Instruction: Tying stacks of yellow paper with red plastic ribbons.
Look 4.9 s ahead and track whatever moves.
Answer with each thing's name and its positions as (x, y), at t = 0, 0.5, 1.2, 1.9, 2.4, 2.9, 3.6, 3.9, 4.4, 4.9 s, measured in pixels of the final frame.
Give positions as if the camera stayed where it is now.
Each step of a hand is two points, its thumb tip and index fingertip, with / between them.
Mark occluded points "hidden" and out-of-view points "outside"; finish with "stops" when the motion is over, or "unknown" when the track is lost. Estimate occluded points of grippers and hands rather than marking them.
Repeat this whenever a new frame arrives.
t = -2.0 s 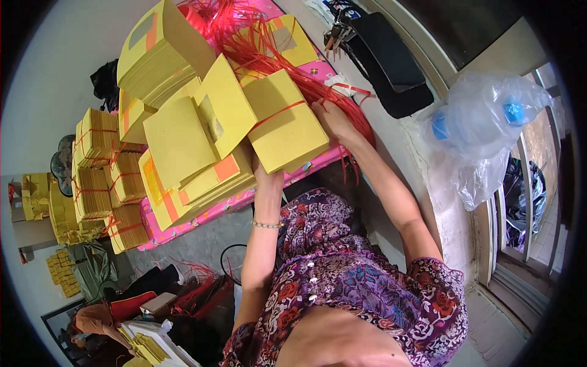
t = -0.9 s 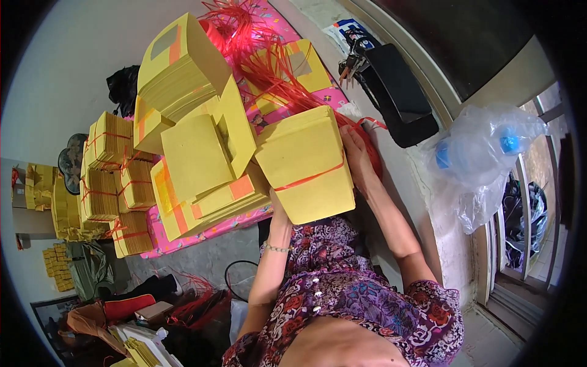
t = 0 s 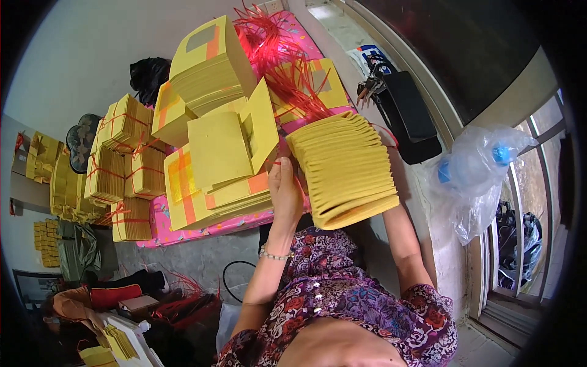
stack of folded yellow paper: (343, 170) (326, 151) (330, 158) (329, 155) (331, 155) (329, 154) (329, 155) (329, 154) (329, 155) (331, 160)
red plastic ribbon: (278, 163) (285, 100) (335, 127) (320, 111) (322, 117) (320, 121) (323, 120) (316, 131) (319, 129) (319, 127)
left hand: (284, 157)/(298, 159) (277, 137)/(286, 124) (314, 174)/(320, 155) (308, 127)/(303, 128) (312, 124)/(314, 121) (309, 120)/(314, 120) (313, 119)/(317, 119) (313, 121)/(319, 119) (316, 125)/(322, 121) (315, 124)/(316, 109)
right hand: (358, 130)/(349, 130) (334, 99)/(326, 105) (316, 120)/(317, 126) (319, 117)/(318, 113) (321, 127)/(319, 113) (344, 127)/(345, 128) (343, 124)/(346, 124) (342, 123)/(344, 119) (336, 123)/(332, 117) (318, 121)/(314, 114)

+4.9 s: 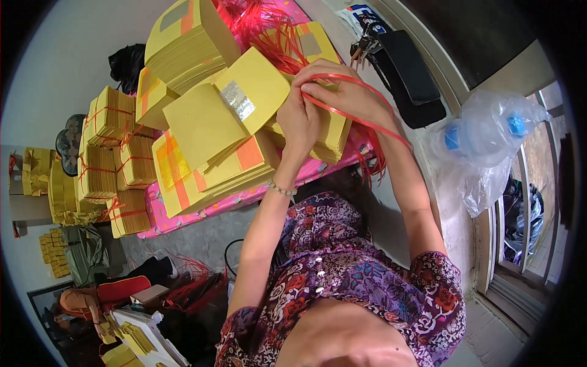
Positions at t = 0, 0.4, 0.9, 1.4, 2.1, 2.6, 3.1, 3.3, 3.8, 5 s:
stack of folded yellow paper: (326, 127) (327, 128) (326, 125) (325, 125) (326, 124) (326, 124) (320, 119) (317, 119) (315, 121) (328, 135)
red plastic ribbon: (310, 92) (311, 93) (312, 98) (313, 98) (315, 93) (313, 104) (311, 102) (309, 103) (309, 107) (332, 145)
left hand: (305, 89)/(306, 73) (312, 94)/(309, 85) (297, 110)/(294, 95) (295, 122)/(300, 107) (299, 121)/(299, 109) (294, 117)/(298, 111) (285, 106)/(288, 105) (287, 105)/(283, 102) (281, 102)/(275, 96) (288, 159)/(283, 135)
right hand: (309, 86)/(303, 78) (310, 78)/(306, 78) (321, 76)/(323, 79) (317, 78)/(322, 80) (323, 70)/(325, 74) (363, 127)/(358, 126) (350, 130)/(345, 128) (348, 132)/(344, 132) (354, 130)/(348, 131) (378, 109)/(371, 110)

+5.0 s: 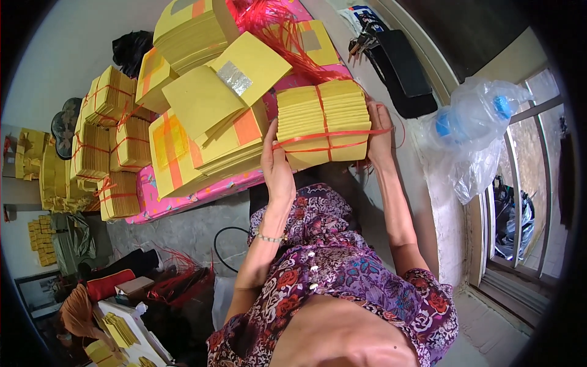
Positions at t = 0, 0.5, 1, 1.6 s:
stack of folded yellow paper: (323, 124) (323, 128) (322, 160) (326, 145)
red plastic ribbon: (327, 134) (330, 143) (326, 158) (330, 141)
left hand: (283, 144)/(278, 121) (286, 156)/(280, 135) (280, 191)/(277, 171) (277, 177)/(277, 156)
right hand: (373, 103)/(366, 104) (364, 107)/(358, 108) (366, 137)/(359, 137) (379, 119)/(370, 121)

